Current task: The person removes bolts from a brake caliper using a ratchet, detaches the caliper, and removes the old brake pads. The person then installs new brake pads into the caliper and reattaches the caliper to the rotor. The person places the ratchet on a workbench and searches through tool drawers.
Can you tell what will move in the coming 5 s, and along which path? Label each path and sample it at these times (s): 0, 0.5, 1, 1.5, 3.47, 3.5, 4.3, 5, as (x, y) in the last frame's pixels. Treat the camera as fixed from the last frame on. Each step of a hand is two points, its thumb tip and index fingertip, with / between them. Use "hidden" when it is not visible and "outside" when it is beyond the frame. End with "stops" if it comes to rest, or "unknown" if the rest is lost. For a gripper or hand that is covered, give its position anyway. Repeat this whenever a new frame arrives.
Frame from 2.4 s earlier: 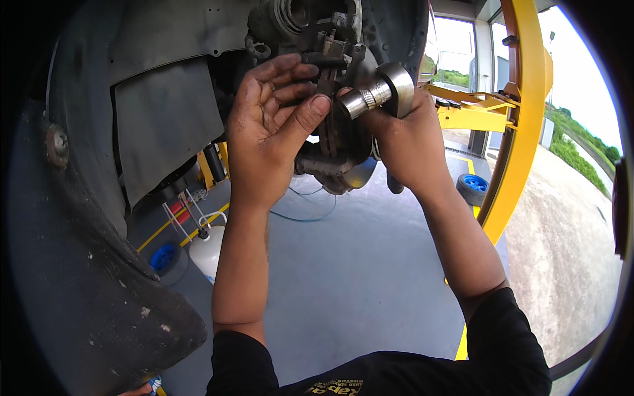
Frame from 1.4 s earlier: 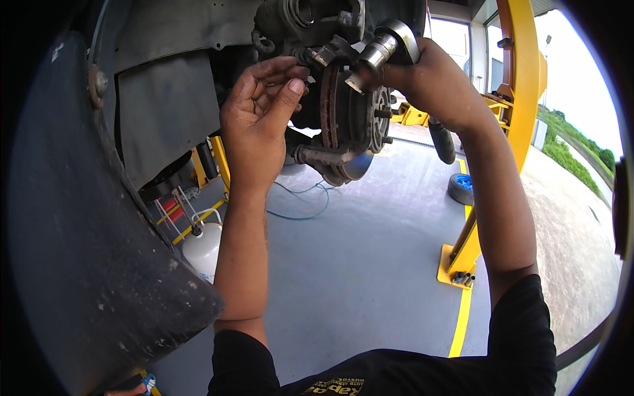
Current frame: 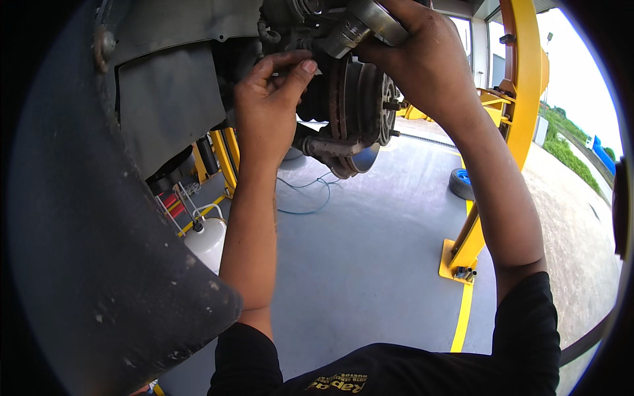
chrome ratchet with socket and dark grip: (386, 32) (370, 50) (392, 67) (388, 68) (388, 55) (387, 55) (386, 59) (384, 54)
left hand: (313, 67)/(306, 54) (312, 62)/(311, 48) (318, 66)/(316, 57) (322, 65)/(315, 60) (319, 65)/(326, 33) (320, 64)/(326, 33) (324, 61)/(324, 36) (329, 55)/(331, 33)
right hand: (361, 53)/(361, 23) (369, 64)/(363, 35) (383, 72)/(388, 51) (378, 78)/(385, 52) (374, 64)/(381, 57) (374, 64)/(382, 56) (374, 62)/(378, 38) (380, 66)/(387, 53)

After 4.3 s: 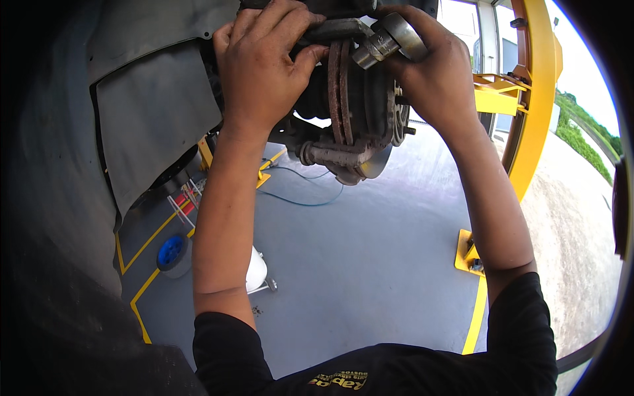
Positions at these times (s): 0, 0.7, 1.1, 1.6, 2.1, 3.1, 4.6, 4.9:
chrome ratchet with socket and dark grip: (398, 42) (396, 35) (410, 32) (408, 28) (410, 30) (469, 90) (448, 295) (451, 295)
left hand: (319, 49)/(316, 17) (325, 41)/(325, 13) (328, 45)/(329, 15) (328, 38)/(328, 10) (324, 42)/(326, 14) (293, 72)/(280, 39) (293, 129)/(306, 154) (292, 127)/(302, 143)
right hand: (383, 46)/(386, 15) (391, 51)/(399, 34) (395, 42)/(396, 33) (391, 36)/(396, 19) (389, 38)/(390, 24) (442, 84)/(443, 48) (437, 288)/(433, 286) (441, 288)/(437, 286)

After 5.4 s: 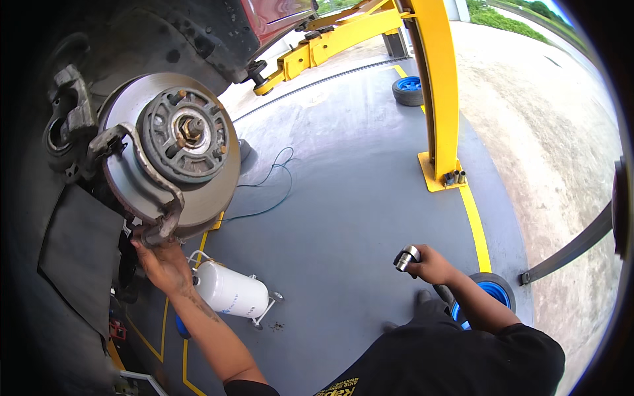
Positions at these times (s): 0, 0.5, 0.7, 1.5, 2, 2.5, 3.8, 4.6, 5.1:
chrome ratchet with socket and dark grip: (424, 271) (420, 231) (408, 252) outside outside outside outside outside outside
left hand: (131, 245)/(144, 221) (133, 241)/(140, 228) (159, 289)/(180, 276) outside outside outside outside outside outside
right hand: (404, 267)/(403, 266) (399, 239)/(397, 238) (389, 258)/(388, 256) outside outside outside outside outside (141, 391)/(143, 392)

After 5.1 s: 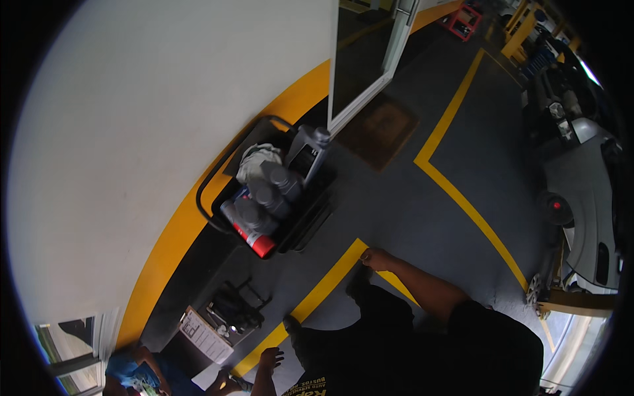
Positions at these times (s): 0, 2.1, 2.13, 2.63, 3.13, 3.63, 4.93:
left hand: (278, 348)/(280, 348) (487, 24)/(485, 26) (482, 25)/(479, 26) (491, 29)/(490, 30) (514, 42)/(513, 43) (523, 54)/(523, 54) (553, 71)/(553, 72)
right hand: (363, 262)/(361, 258) (500, 64)/(499, 63) (503, 63)/(502, 62) (518, 54)/(517, 55) (532, 69)/(531, 69) (545, 78)/(544, 78) (561, 95)/(560, 96)

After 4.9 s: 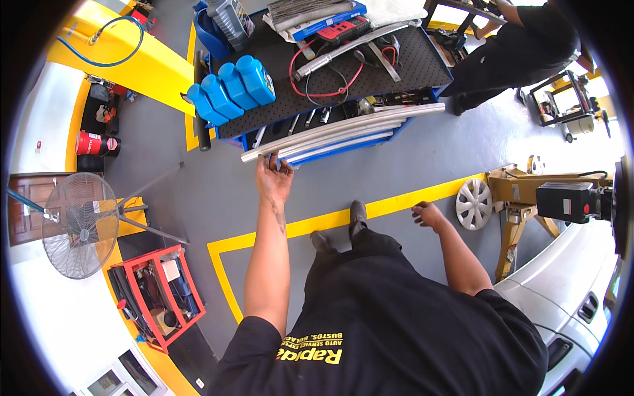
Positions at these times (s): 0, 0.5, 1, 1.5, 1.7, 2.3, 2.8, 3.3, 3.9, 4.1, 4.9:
blue tool drawer with sockets and extension bars: (339, 116) (351, 149) (349, 158) (350, 157) (353, 156) (359, 150) (360, 151) (359, 152) (358, 149) (356, 148) (348, 156)
left hand: (262, 154)/(270, 149) (271, 223)/(278, 219) (275, 242)/(278, 242) (270, 241)/(266, 240) (278, 244)/(274, 243) (277, 241)/(273, 242) (276, 241)/(274, 242) (277, 241)/(274, 242) (276, 242)/(273, 243) (276, 241)/(274, 243) (275, 247)/(271, 247)
right hand: (414, 206)/(413, 208) (433, 188)/(433, 183) (422, 209)/(422, 207) (443, 207)/(441, 206) (470, 188)/(467, 188) (474, 161)/(470, 163) (470, 160)/(468, 164) (469, 161)/(467, 166) (469, 161)/(468, 165) (469, 160)/(469, 164) (471, 165)/(470, 169)

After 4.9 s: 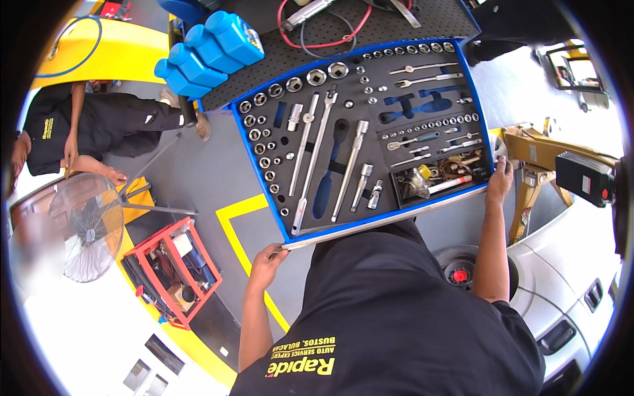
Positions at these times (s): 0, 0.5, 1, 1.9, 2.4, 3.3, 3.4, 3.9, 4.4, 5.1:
blue tool drawer with sockets and extension bars: (365, 144) (367, 152) (356, 100) (361, 75) stops
blue tool drawer with a row of wrenches: hidden hidden hidden (360, 92) (373, 122) (363, 96) (366, 87) (351, 83) stops
blue tool drawer with bit sockets and deep sockets: hidden hidden hidden (360, 110) hidden hidden hidden (352, 99) (359, 109) (369, 121)
left hand: (287, 252)/(282, 247) (288, 250)/(291, 247) (246, 165)/(255, 164) (250, 132)/(263, 128) (281, 201)/(287, 195) (263, 151)/(267, 147) (258, 136)/(262, 132) (271, 126)/(281, 127) (301, 155)/(304, 157) (286, 113)/(291, 111)
right hand: (503, 156)/(500, 158) (504, 156)/(500, 154) (490, 104)/(486, 104) (451, 172)/(450, 169) (453, 168)/(443, 168) (436, 100)/(425, 107) (428, 93)/(418, 100) (381, 90)/(372, 94) (382, 114)/(375, 115) (395, 154)/(389, 156)

